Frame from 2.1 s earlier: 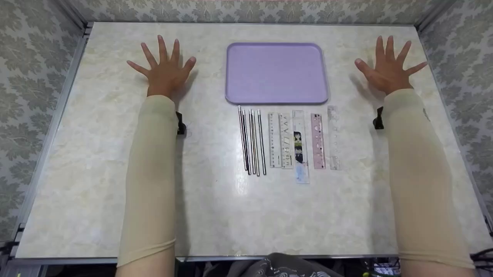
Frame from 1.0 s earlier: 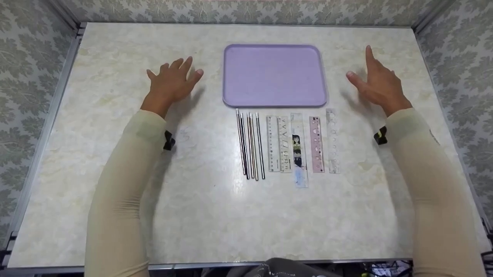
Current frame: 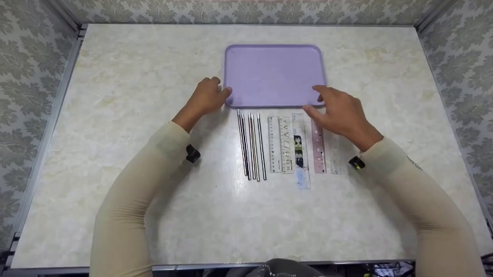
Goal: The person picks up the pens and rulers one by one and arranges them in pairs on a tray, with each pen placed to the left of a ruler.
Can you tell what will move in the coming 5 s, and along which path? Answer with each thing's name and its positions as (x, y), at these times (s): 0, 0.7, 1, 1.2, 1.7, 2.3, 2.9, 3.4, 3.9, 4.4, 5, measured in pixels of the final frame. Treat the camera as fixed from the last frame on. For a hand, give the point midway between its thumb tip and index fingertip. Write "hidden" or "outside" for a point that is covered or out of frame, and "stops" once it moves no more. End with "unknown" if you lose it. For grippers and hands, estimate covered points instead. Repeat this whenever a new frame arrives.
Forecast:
right hand: (304, 96) (266, 142) (259, 151) (259, 154) (261, 156) (260, 156) (263, 155) (262, 154) (262, 153) (263, 154) (267, 154)

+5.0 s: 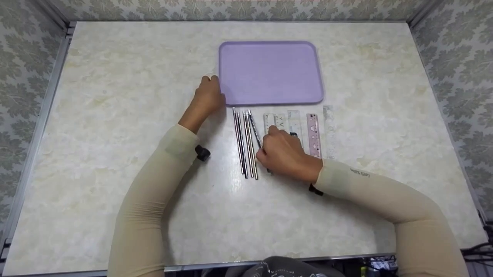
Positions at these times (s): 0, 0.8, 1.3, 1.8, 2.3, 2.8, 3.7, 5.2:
dark blue pencil: (259, 142) (264, 136) (266, 138) (263, 124) (258, 111) (259, 101) (250, 76) (230, 75)
right hand: (264, 152) (269, 144) (269, 145) (266, 135) (260, 124) (260, 113) (247, 90) (228, 84)

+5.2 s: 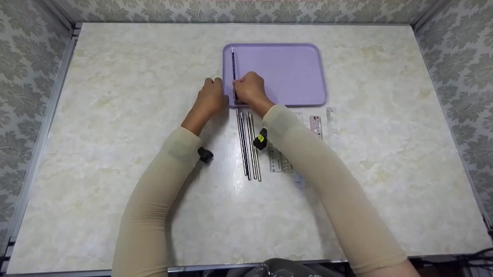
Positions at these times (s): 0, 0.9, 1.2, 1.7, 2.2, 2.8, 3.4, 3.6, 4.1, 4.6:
right hand: (232, 86) (234, 84) (235, 84) (235, 86) (243, 81) (260, 89) (260, 118) (262, 123) (266, 127) (263, 128)

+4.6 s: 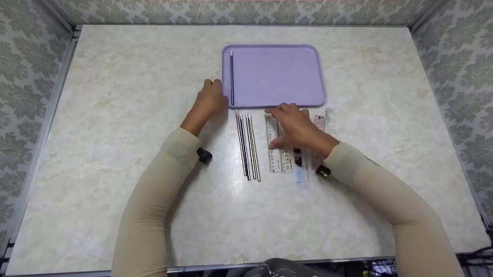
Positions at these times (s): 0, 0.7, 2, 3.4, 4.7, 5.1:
clear plastic ruler: (273, 143) (272, 140) (271, 128) (266, 100) (253, 78) (248, 79)
right hand: (262, 128) (263, 122) (269, 116) (261, 92) (249, 70) (245, 71)

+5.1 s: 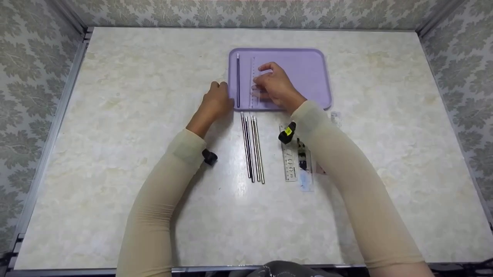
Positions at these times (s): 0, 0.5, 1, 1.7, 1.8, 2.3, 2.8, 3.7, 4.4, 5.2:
right hand: (251, 74) (250, 72) (246, 72) (246, 73) (246, 73) (247, 75) (245, 76) (246, 73) (251, 98) (256, 141)

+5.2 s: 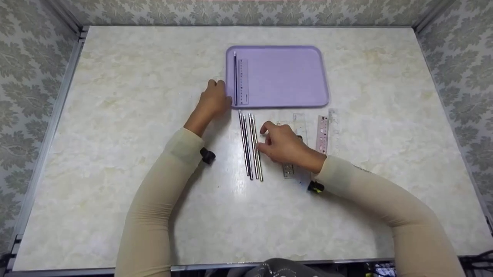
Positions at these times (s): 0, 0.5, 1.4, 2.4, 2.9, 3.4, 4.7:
gold pencil: (257, 148) (257, 148) (262, 145) (264, 144) (265, 141) (264, 139) (264, 104)
right hand: (254, 139) (253, 146) (258, 145) (260, 143) (262, 140) (261, 138) (260, 105)

